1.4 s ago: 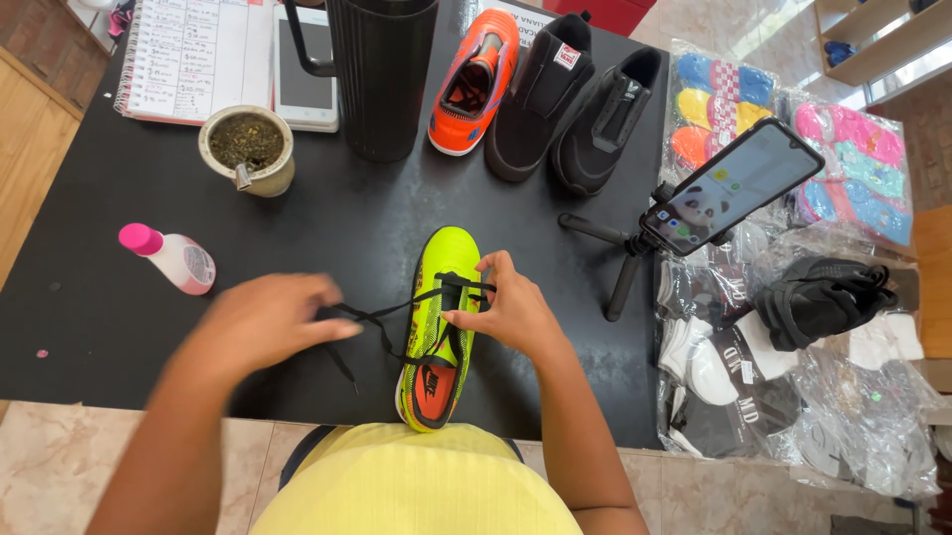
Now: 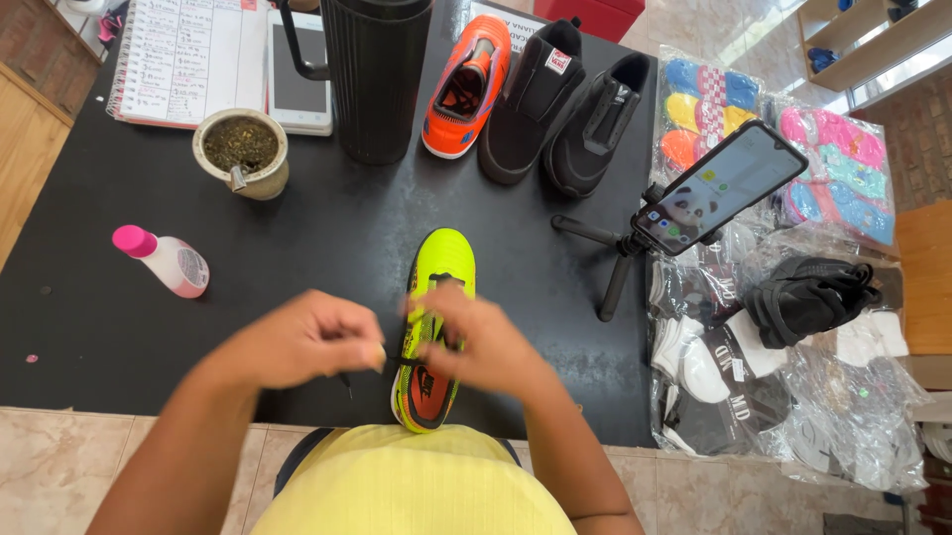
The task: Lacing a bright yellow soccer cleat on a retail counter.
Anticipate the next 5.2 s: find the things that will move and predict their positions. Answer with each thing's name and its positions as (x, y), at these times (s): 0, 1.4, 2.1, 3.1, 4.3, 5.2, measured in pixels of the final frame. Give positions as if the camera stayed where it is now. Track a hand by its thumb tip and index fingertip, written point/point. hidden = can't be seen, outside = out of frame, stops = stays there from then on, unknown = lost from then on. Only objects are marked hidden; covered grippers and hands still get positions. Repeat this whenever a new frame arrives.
bright yellow soccer cleat: (434, 327) (442, 342) stops
black shoelace: (416, 354) (459, 315) (452, 295) (430, 292) (451, 296) (452, 292)
left hand: (375, 353)/(370, 369) (418, 315)/(407, 299) (431, 291)/(429, 290) (169, 324)/(221, 302) (435, 302)/(439, 296) (442, 293)/(439, 291)
right hand: (428, 350)/(413, 317) (458, 358)/(486, 382) (451, 306)/(453, 290) (459, 290)/(458, 289) (464, 313)/(463, 311) (455, 309)/(455, 300)

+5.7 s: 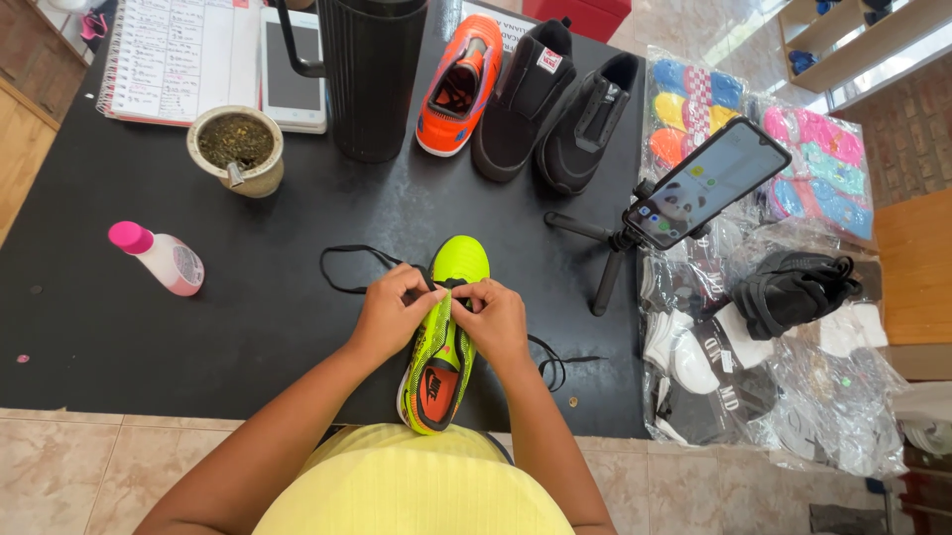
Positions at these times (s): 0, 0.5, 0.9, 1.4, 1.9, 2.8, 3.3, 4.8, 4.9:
black shoelace: (448, 284) (445, 290) (469, 305) (472, 306) (468, 300) (473, 300) (474, 299) (481, 309) (480, 308)
left hand: (437, 293)/(429, 298) (455, 323)/(443, 297) (447, 317)/(434, 308) (450, 309)/(425, 308) (424, 273)/(424, 270) (471, 318)/(433, 299) (466, 317)/(442, 283) (485, 370)/(477, 355) (488, 356)/(480, 338)
right hand: (450, 302)/(452, 293) (468, 300)/(466, 300) (629, 379)/(628, 378) (668, 422)/(668, 420) (505, 340)/(501, 317) (486, 320)/(492, 313) (494, 330)/(503, 331) (926, 467)/(863, 510) (932, 506)/outside

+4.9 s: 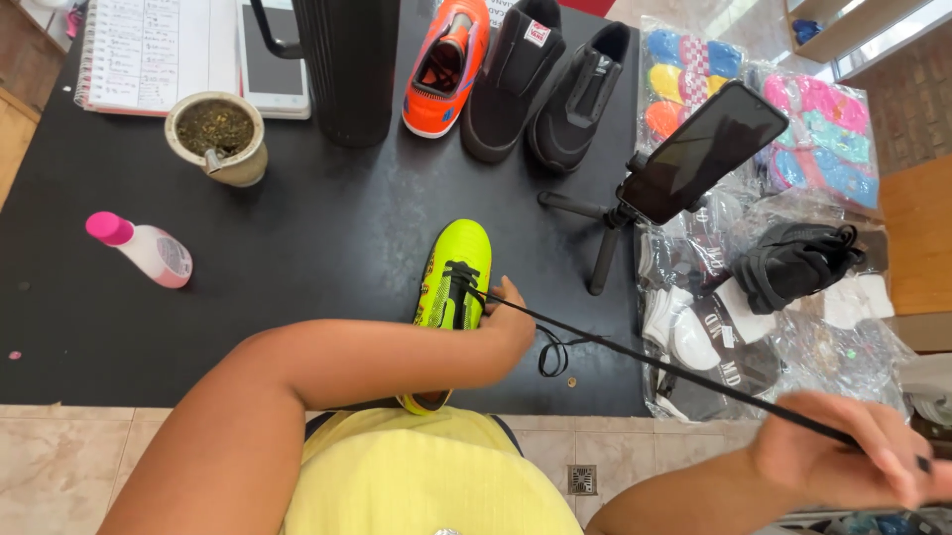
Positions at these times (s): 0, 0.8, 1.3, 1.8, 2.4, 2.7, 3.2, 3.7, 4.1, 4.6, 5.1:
black shoelace: (479, 293) (463, 288) (470, 284) (471, 283) (472, 280) (474, 280) (475, 280) (462, 279) stops
left hand: (489, 342)/(481, 324) (282, 313)/(264, 331) (458, 295)/(453, 296) (456, 300)/(465, 299) (462, 300)/(469, 296) (465, 298)/(468, 299) (462, 294)/(458, 296) (269, 228)/(270, 236) (345, 390)/(367, 374) (435, 308)/(426, 316) (397, 292)/(385, 307)
right hand: (944, 477)/(910, 510) (874, 382)/(874, 381) (500, 305)/(499, 301) (490, 295)/(487, 298) (483, 305)/(484, 300) (498, 307)/(490, 289) (489, 294)/(492, 297) (492, 294)/(497, 289) (497, 287)/(497, 282) (499, 286)/(500, 273) (487, 294)/(490, 281)

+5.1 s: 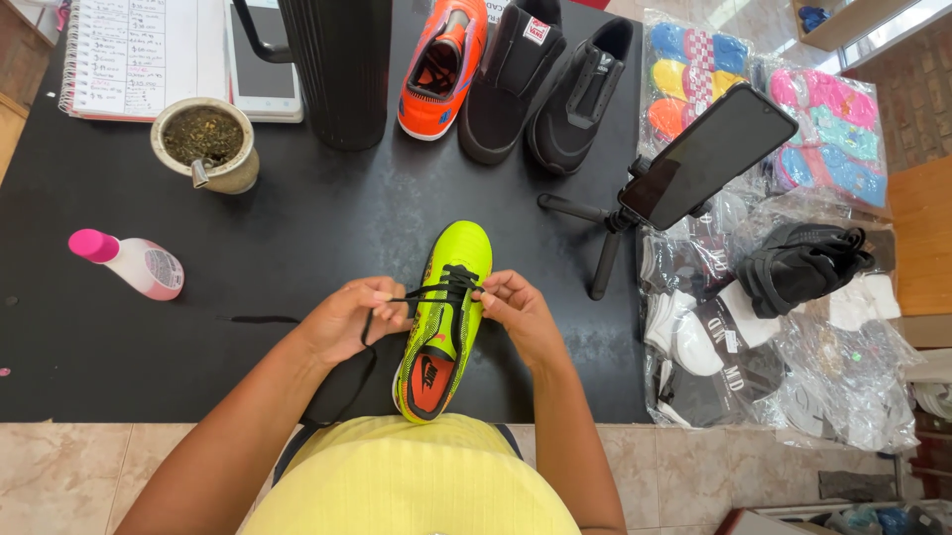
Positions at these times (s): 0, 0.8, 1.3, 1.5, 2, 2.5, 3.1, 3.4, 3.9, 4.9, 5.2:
left hand: (388, 298)/(376, 314) (374, 312)/(363, 329) (417, 290)/(414, 293) (423, 300)/(406, 311) (332, 283)/(332, 313) unknown
right hand: (481, 297)/(484, 284) (453, 332)/(455, 281) (662, 353)/(652, 358) (637, 364)/(645, 343) (503, 338)/(499, 314) (458, 297)/(455, 302) (457, 300)/(449, 291) stops

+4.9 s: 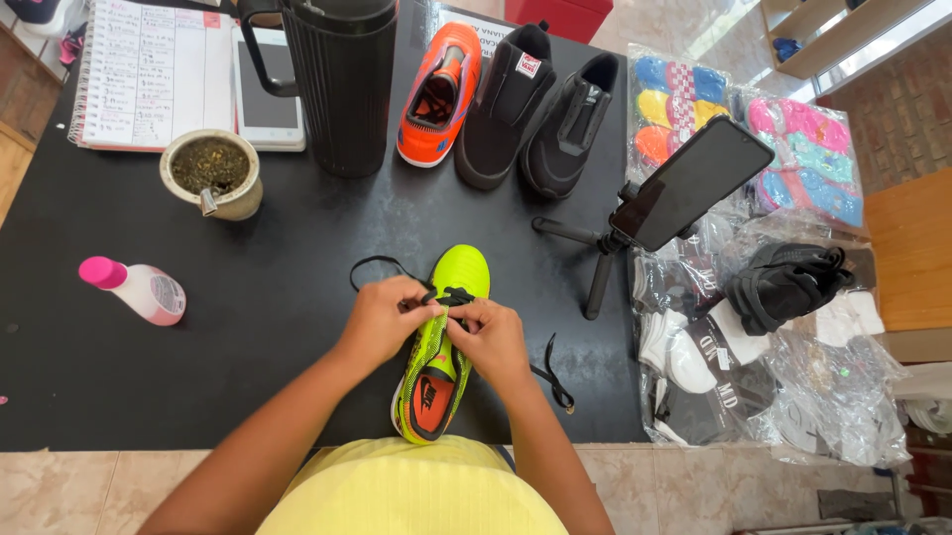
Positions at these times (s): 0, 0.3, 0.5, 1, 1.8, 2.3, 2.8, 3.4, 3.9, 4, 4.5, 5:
black shoelace: (446, 299) (445, 298) (447, 295) (448, 298) (433, 300) (452, 325) (450, 324) (449, 322) (451, 329) stops
left hand: (434, 310)/(431, 306) (429, 308)/(432, 301) (430, 308)/(433, 305) (462, 341)/(435, 318) (433, 346)/(418, 333) (437, 346)/(405, 356) (408, 319)/(386, 325) (443, 343)/(401, 331) (442, 341)/(425, 321) (442, 341)/(426, 308) (452, 347)/(439, 319) (452, 405)/(467, 381)
right hand: (447, 324)/(444, 313) (446, 322)/(447, 311) (448, 321)/(448, 311) (447, 321)/(450, 315) (451, 326)/(458, 326) (658, 473)/(656, 487) (532, 406)/(529, 388) (475, 369)/(476, 376) (550, 412)/(558, 425) (557, 420)/(567, 433) (618, 460)/(629, 475) (894, 452)/(841, 499)

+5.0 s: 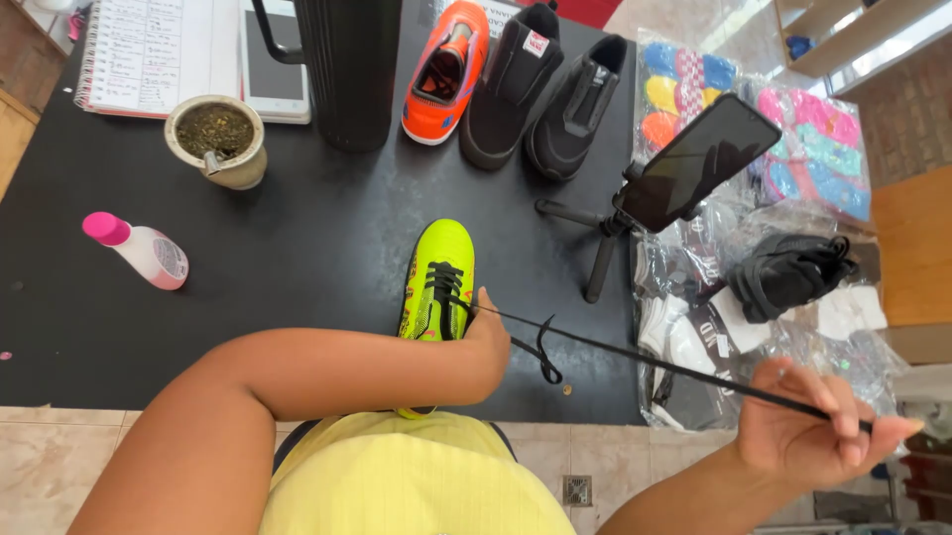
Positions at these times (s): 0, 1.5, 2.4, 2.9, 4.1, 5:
black shoelace: (458, 300) (454, 281) (455, 280) (454, 282) (463, 287) (435, 290)
left hand: (459, 374)/(473, 353) (447, 304)/(445, 304) (450, 306)/(455, 301) (449, 306)/(453, 303) (464, 292)/(466, 300) (66, 273)/(65, 267)
right hand: (903, 418)/(848, 464) (486, 304)/(478, 304) (482, 296)/(481, 302) (470, 303)/(468, 298) (454, 323)/(476, 286) (453, 318)/(471, 282)

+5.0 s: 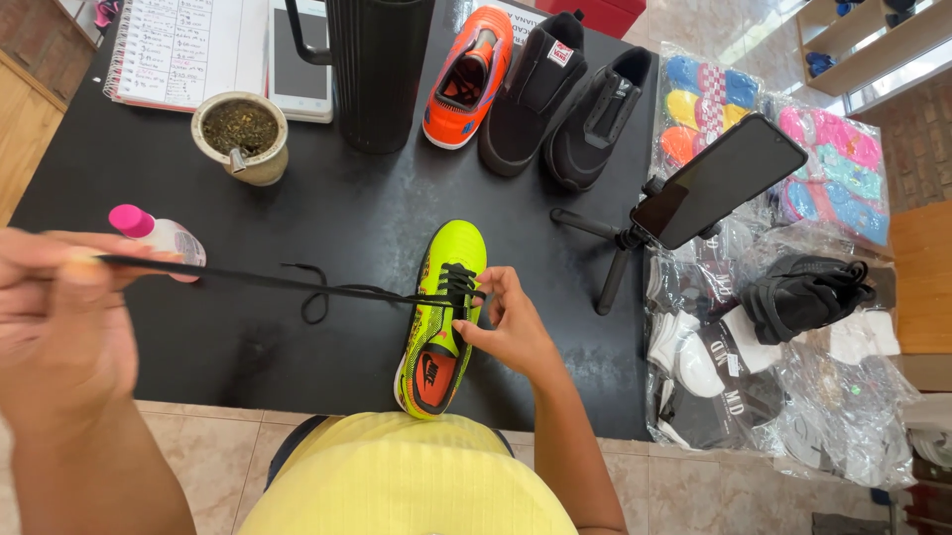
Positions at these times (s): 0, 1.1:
left hand: (79, 265)/(78, 258) (420, 298)/(405, 286)
right hand: (459, 325)/(479, 290) (650, 370)/(645, 365)

